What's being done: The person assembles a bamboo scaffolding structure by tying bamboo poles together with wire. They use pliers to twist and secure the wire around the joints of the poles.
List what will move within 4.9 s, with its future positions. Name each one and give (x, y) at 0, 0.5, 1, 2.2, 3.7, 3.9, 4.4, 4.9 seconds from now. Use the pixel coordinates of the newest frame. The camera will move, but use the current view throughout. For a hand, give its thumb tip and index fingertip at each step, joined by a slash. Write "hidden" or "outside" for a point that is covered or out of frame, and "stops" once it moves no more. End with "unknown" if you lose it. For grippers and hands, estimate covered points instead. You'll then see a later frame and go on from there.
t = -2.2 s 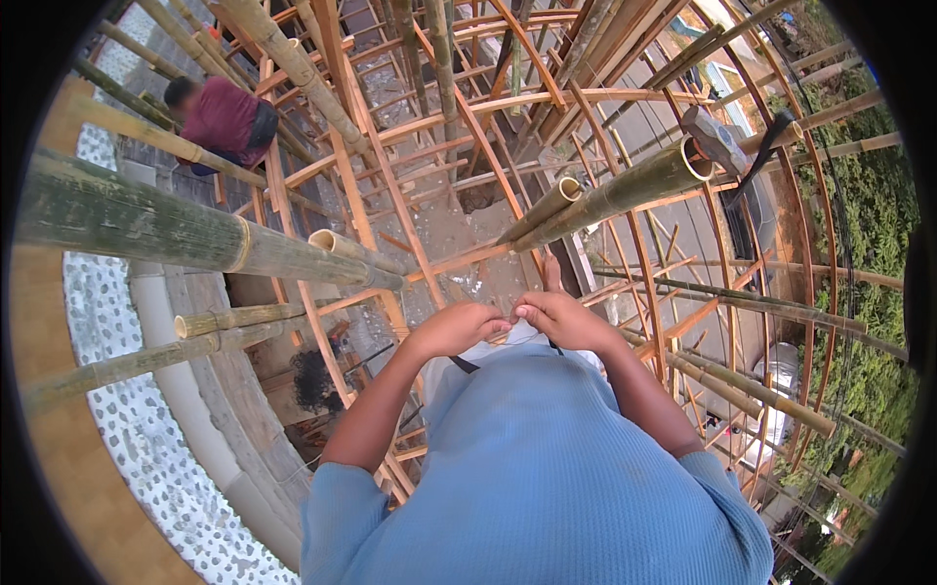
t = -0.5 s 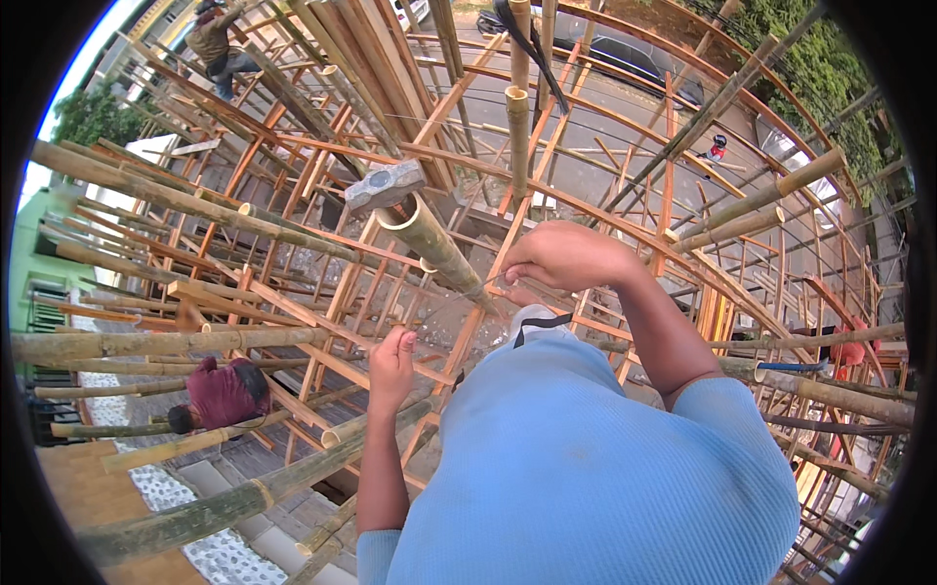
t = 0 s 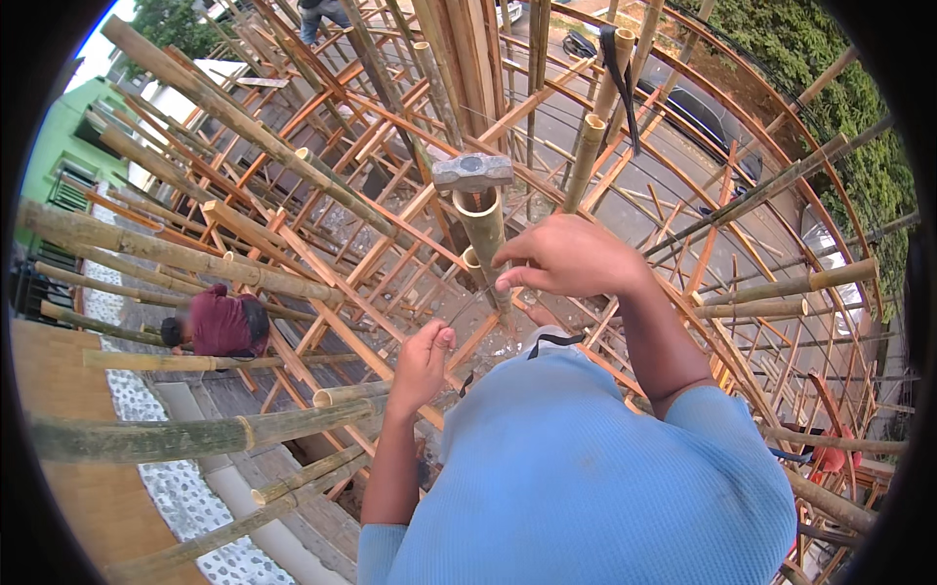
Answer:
thin metal tie wire: (471, 297) (472, 302) (475, 307) (417, 293) (362, 326) (388, 406) (383, 413) (382, 444)
left hand: (452, 331)/(450, 343) (472, 334)/(472, 348) (467, 336)/(469, 350) (341, 375)/(342, 379) (354, 394)/(360, 412) (294, 421)/(310, 430) (306, 412)/(319, 423) (312, 461)/(325, 472)
right hand: (506, 285)/(507, 264) (494, 247)/(460, 273) (499, 237)/(474, 269) (508, 248)/(504, 253) (397, 308)/(387, 308) (482, 368)/(481, 367) (462, 391)/(465, 392) (461, 422)/(463, 421)

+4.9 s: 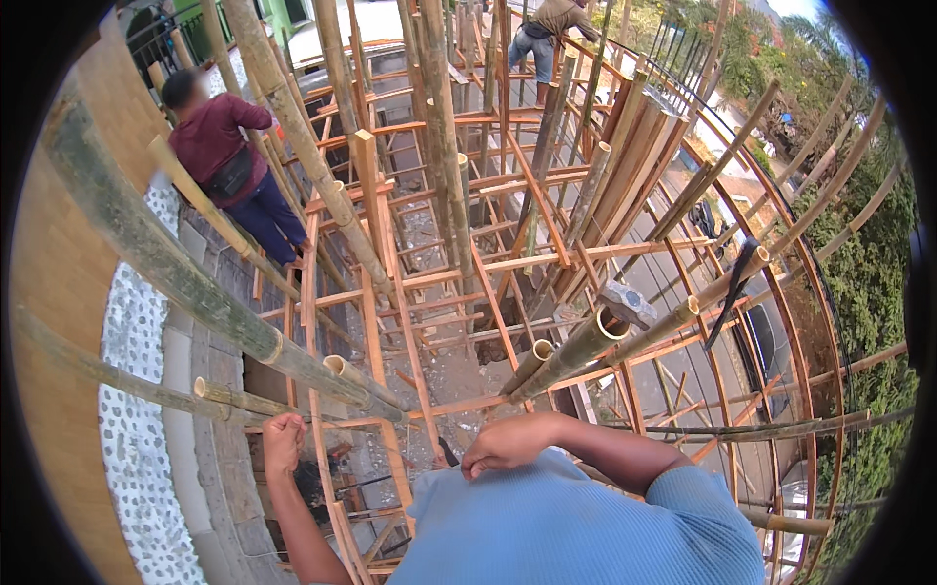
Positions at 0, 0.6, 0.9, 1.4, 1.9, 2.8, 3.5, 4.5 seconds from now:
thin metal tie wire: (384, 448) (424, 439) (262, 511) (349, 533) (378, 501) (387, 453) (383, 383) (376, 444)
left hand: (298, 414)/(301, 431) (336, 476)/(332, 479) (260, 515)/(286, 515) (303, 554)/(326, 559) (319, 519)/(337, 521) (330, 431)/(333, 440) (337, 442)/(341, 456) (303, 429)/(304, 448)
right hand: (476, 474)/(472, 473) (510, 392)/(525, 410) (411, 415)/(386, 387) (374, 533)/(382, 533) (425, 472)/(428, 467) (466, 475)/(461, 472) (449, 342)/(443, 339) (471, 461)/(472, 458)

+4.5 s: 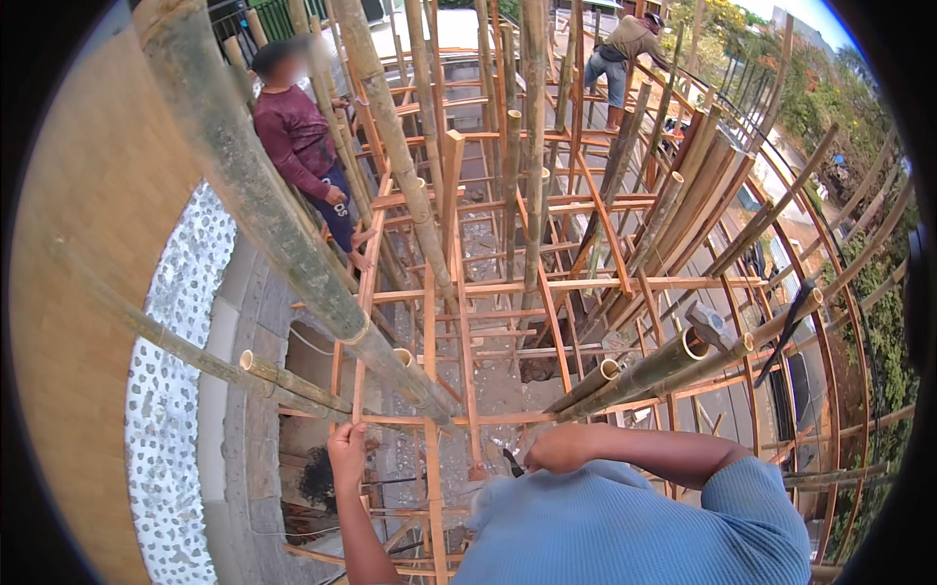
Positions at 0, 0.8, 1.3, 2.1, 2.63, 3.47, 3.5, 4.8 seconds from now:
thin metal tie wire: (439, 446) (467, 413) (451, 405) (416, 386) (434, 370) (444, 494) (451, 491) (463, 429)
left hand: (360, 424)/(358, 443) (401, 449)/(384, 465) (376, 440)/(369, 457) (396, 460)/(382, 470) (400, 446)/(393, 453) (359, 474)/(359, 485) (366, 482)/(364, 492) (394, 497)/(392, 504)
right hand: (536, 469)/(536, 467) (541, 371)/(535, 367) (534, 381)/(529, 380) (484, 302)/(477, 323) (502, 300)/(489, 327) (549, 481)/(565, 474) (554, 486)/(573, 479) (528, 329)/(523, 345)

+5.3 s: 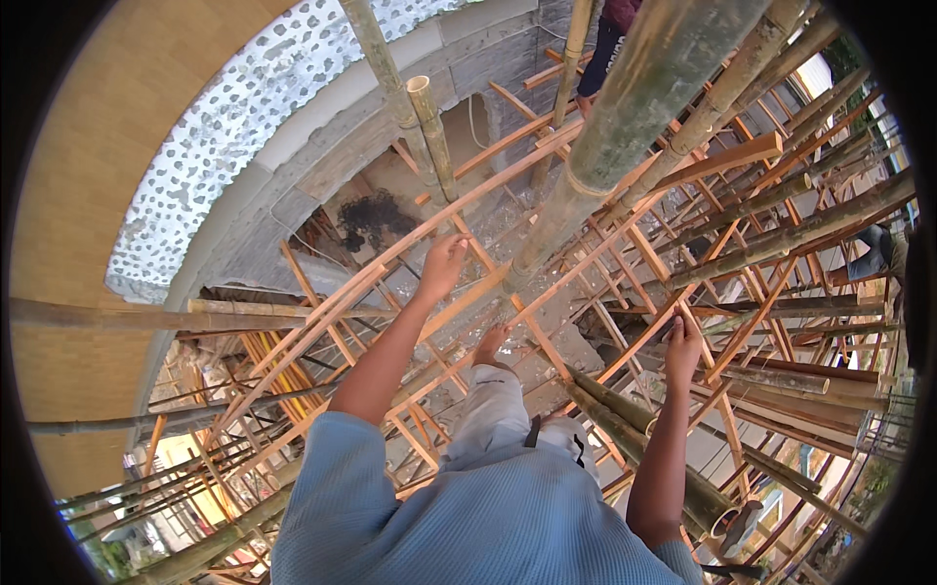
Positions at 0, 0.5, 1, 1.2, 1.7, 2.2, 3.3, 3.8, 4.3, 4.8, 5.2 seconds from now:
thin metal tie wire: (571, 266) (552, 237) (508, 234) (505, 242) (506, 254) (509, 253) (517, 254) (523, 260) (520, 257) (499, 263) (507, 258)
left hand: (466, 242)/(468, 239) (549, 264)/(534, 222) (506, 258)/(504, 276) (519, 271)/(522, 287) (523, 273)/(539, 288) (529, 275)/(540, 280) (540, 276)/(530, 291) (542, 275)/(534, 290) (545, 278)/(546, 293) (549, 286)/(558, 298) (425, 332)/(441, 339)
right hand: (681, 316)/(677, 308) (597, 218)/(591, 216) (584, 251)/(579, 253) (583, 270)/(580, 268) (559, 274)/(558, 272) (552, 276)/(544, 280) (562, 306)/(571, 320) (592, 278)/(594, 273) (539, 281)/(529, 293) (522, 284)/(513, 302) (524, 288)/(519, 303)

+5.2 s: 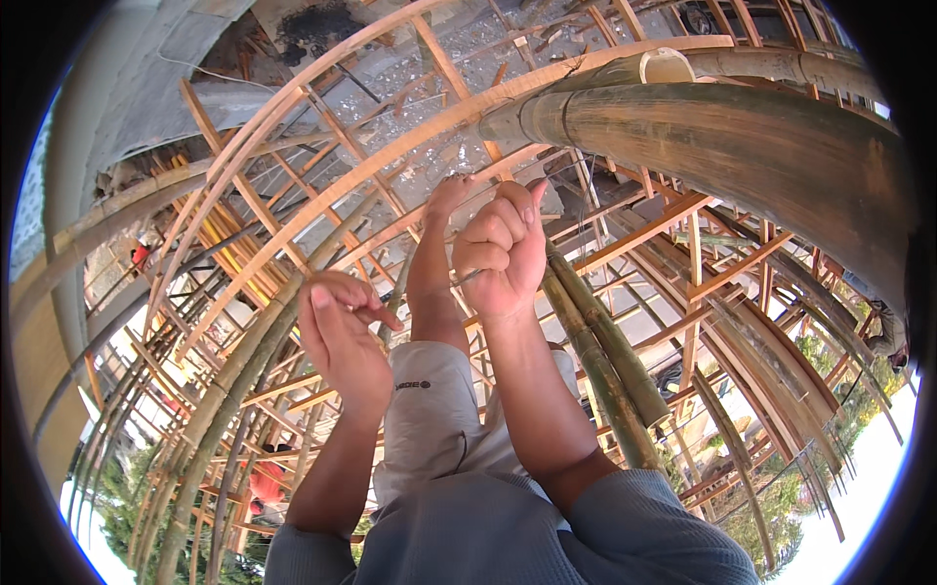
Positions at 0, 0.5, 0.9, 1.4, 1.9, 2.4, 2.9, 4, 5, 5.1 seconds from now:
thin metal tie wire: (565, 146) (558, 113) (565, 122) (557, 137) (644, 429) hidden hidden (719, 376) (546, 133) (556, 133)
green-handled pliers: hidden hidden hidden hidden hidden hidden (643, 374) (682, 471) (629, 229) (615, 209)
left hand: (315, 288)/(351, 300) (585, 181)/(608, 201) (578, 175)/(574, 204) (574, 184)/(588, 191) (542, 336)/(559, 319) (636, 371)/(656, 370) (634, 371)/(649, 371) (687, 486)/(692, 458) (569, 163)/(558, 165) (574, 174)/(575, 183)
right hand: (544, 182)/(532, 220) (589, 213)/(586, 244) (683, 184)/(683, 199) (516, 213)/(484, 212) (508, 455)/(508, 410) (584, 491)/(581, 479) (569, 473)/(565, 463) (622, 479)/(687, 474) (636, 280)/(638, 241) (629, 254)/(629, 219)

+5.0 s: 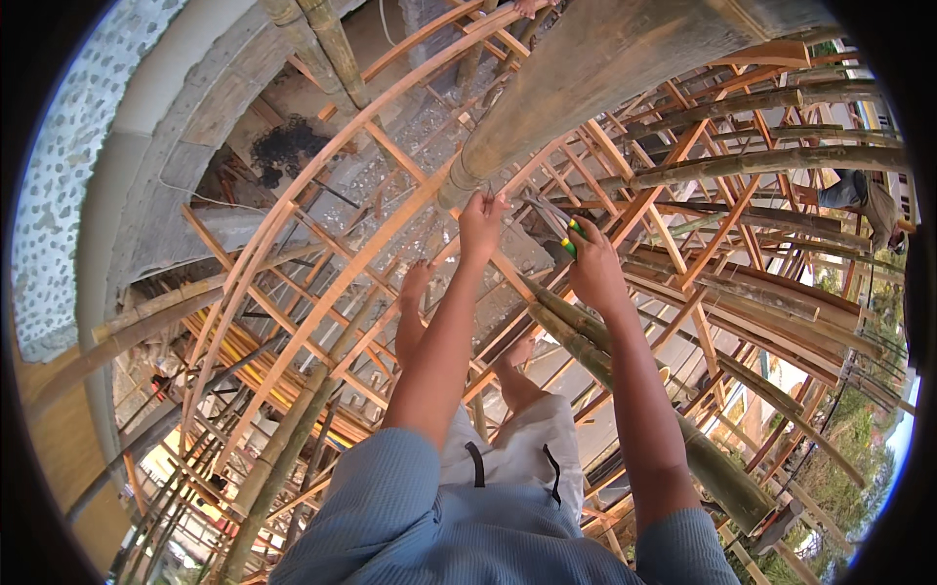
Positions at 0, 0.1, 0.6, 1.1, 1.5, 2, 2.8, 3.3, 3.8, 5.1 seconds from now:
thin metal tie wire: (471, 175) (478, 174) (473, 180) (474, 182) (485, 191) (499, 199) (491, 192) (498, 192) (492, 189) (523, 196)
green-handled pliers: (559, 224) (546, 214) (518, 218) (503, 229) (495, 236) (490, 252) (499, 244) (488, 248) stops
left hand: (501, 194)/(497, 200) (508, 201)/(514, 209) (499, 216)/(502, 216) (483, 215)/(498, 206) (505, 223)/(497, 215) (488, 201)/(499, 204) (502, 181)/(498, 205) (482, 196)/(486, 219) (496, 197)/(501, 216) (480, 185)/(479, 212)
right hand: (579, 260)/(570, 230) (569, 244)/(559, 218) (534, 251)/(530, 229) (500, 252)/(515, 252) (490, 252)/(504, 255) (484, 269)/(481, 267) (496, 302)/(535, 275) (499, 298)/(481, 297) (495, 302)/(492, 301) (496, 292)/(488, 290)

